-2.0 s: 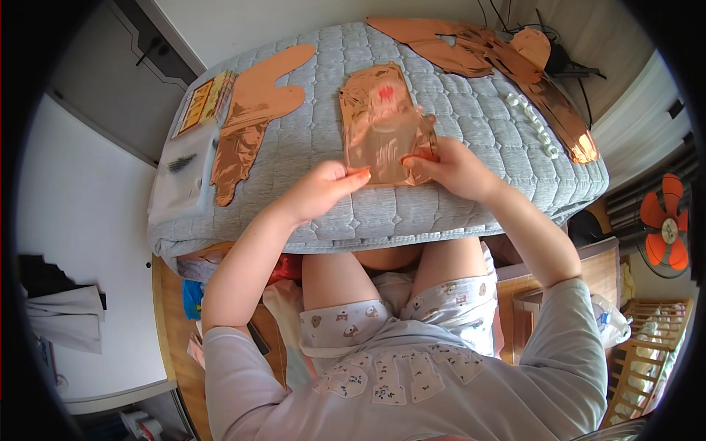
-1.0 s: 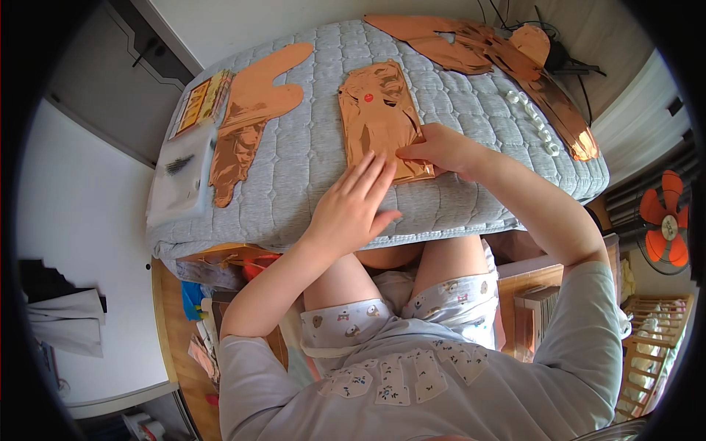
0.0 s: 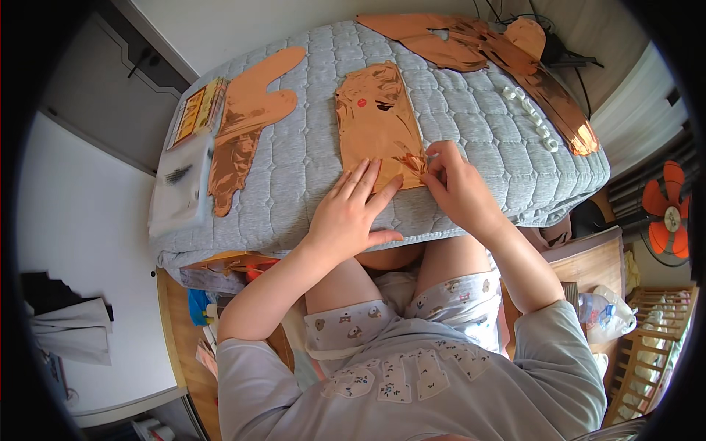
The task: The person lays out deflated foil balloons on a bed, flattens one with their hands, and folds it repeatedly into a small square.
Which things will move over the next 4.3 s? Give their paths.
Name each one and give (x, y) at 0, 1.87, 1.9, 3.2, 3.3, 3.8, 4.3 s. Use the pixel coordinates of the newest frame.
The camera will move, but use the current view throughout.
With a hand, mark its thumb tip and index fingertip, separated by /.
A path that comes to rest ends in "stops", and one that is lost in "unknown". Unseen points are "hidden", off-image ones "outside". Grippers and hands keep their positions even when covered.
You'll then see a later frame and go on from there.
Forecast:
rose-gold foil balloon: (378, 126) (378, 129) (378, 129) (388, 167) stops
left hand: (398, 238)/(398, 179) (387, 240)/(371, 190) (386, 239)/(371, 190) (359, 224)/(369, 185) (359, 219)/(370, 181) (351, 210)/(368, 174) (357, 206)/(372, 171)
right hand: (426, 176)/(431, 152) (434, 216)/(427, 188) (435, 215)/(428, 188) (436, 211)/(421, 175) (436, 208)/(419, 175) (428, 205)/(415, 172) (424, 196)/(409, 168)

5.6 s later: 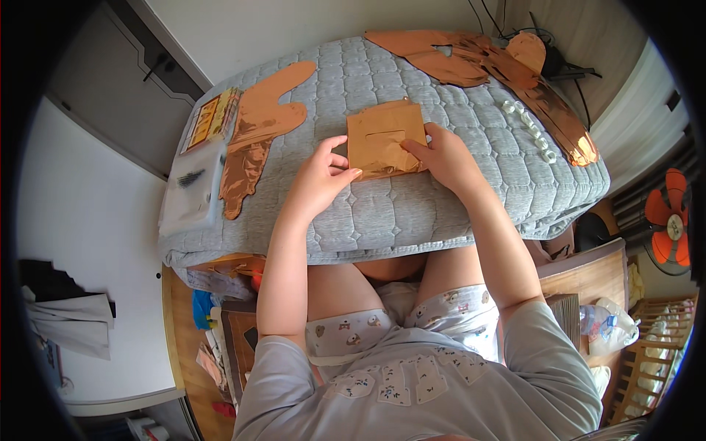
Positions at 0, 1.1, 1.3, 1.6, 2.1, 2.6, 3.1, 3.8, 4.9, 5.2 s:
left hand: (358, 171)/(344, 142) (396, 153)/(390, 123) (399, 157)/(393, 126) (402, 164)/(392, 125) unknown
right hand: (404, 143)/(422, 143) (405, 140)/(423, 141) (420, 138)/(431, 127) (428, 163)/(434, 135) (435, 169)/(437, 142) (400, 152)/(401, 123) unknown

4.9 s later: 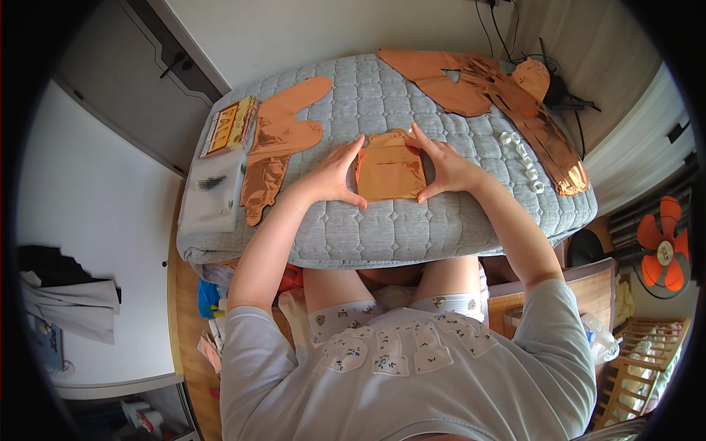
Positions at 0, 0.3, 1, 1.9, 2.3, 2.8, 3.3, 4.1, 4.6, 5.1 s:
left hand: (363, 209)/(361, 135) (362, 201)/(352, 143) (354, 220)/(359, 201) (347, 225)/(359, 210) (353, 234)/(353, 221) (364, 210)/(360, 198) (373, 209)/(372, 154) (369, 213)/(370, 157) (368, 213)/(370, 153) (370, 212)/(357, 141)
right hand: (421, 204)/(414, 124) (419, 175)/(418, 117) (371, 175)/(370, 150) (372, 180)/(367, 156) (371, 180)/(367, 155) (372, 180)/(368, 154) (378, 156)/(373, 143) (425, 201)/(406, 153) (423, 198)/(410, 154) (429, 202)/(407, 149)

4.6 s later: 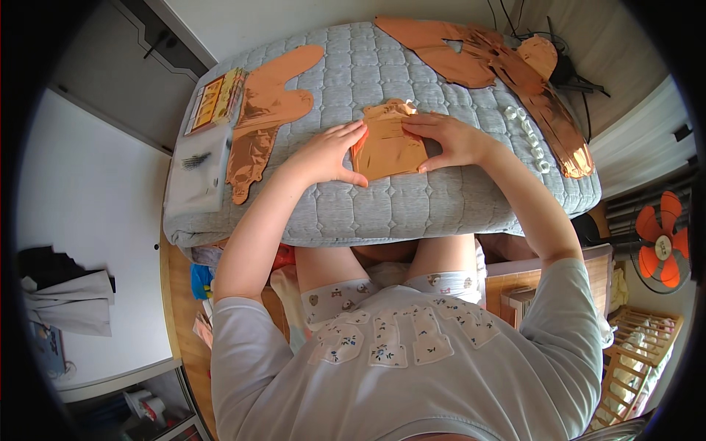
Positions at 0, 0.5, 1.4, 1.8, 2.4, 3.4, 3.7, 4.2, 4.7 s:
rose-gold foil balloon: (389, 141) (389, 141) (386, 140) (387, 140) (388, 140) (387, 170) stops
left hand: (362, 187)/(364, 124) (365, 186)/(350, 110) (361, 187)/(356, 123) unknown
right hand: (422, 172)/(408, 125) (427, 176)/(404, 120) (428, 166)/(419, 143) (427, 165)/(410, 122) (428, 168)/(412, 118) (436, 211)/(416, 151) stops

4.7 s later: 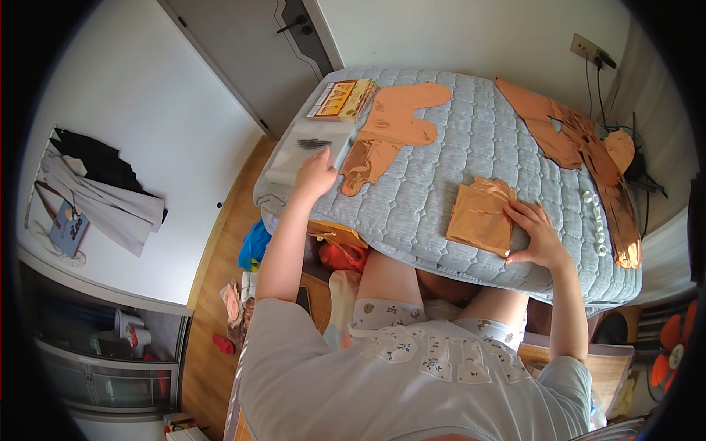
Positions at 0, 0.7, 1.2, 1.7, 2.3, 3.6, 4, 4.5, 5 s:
rose-gold foil balloon: (482, 218) (482, 221) (469, 227) (478, 236) (476, 225) stops
left hand: (335, 168)/(325, 147) (418, 223)/(420, 187) (458, 253)/(472, 239) (461, 223)/(454, 221) (473, 204)/(491, 187) stops

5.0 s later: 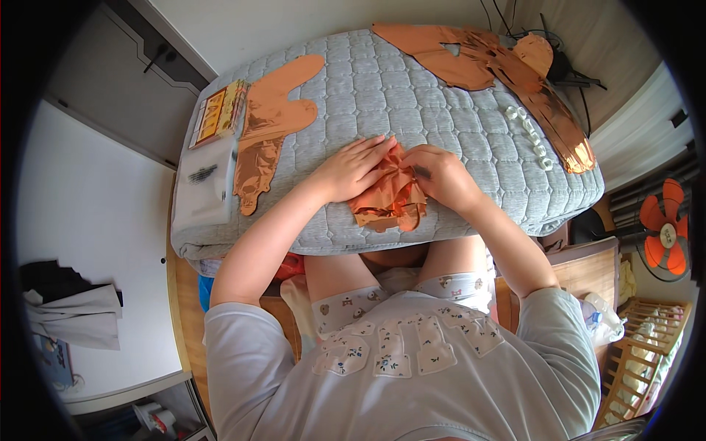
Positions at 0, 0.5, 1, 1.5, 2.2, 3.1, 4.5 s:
left hand: (383, 171)/(392, 139) (383, 172)/(394, 140) (381, 160)/(396, 138) (390, 168)/(405, 143) (392, 196)/(405, 150) stops
right hand: (416, 176)/(405, 164) (413, 175)/(406, 166) (416, 178)/(405, 169) (415, 178)/(405, 169) (419, 193)/(407, 181) (421, 206)/(412, 189) (420, 211)/(414, 199)

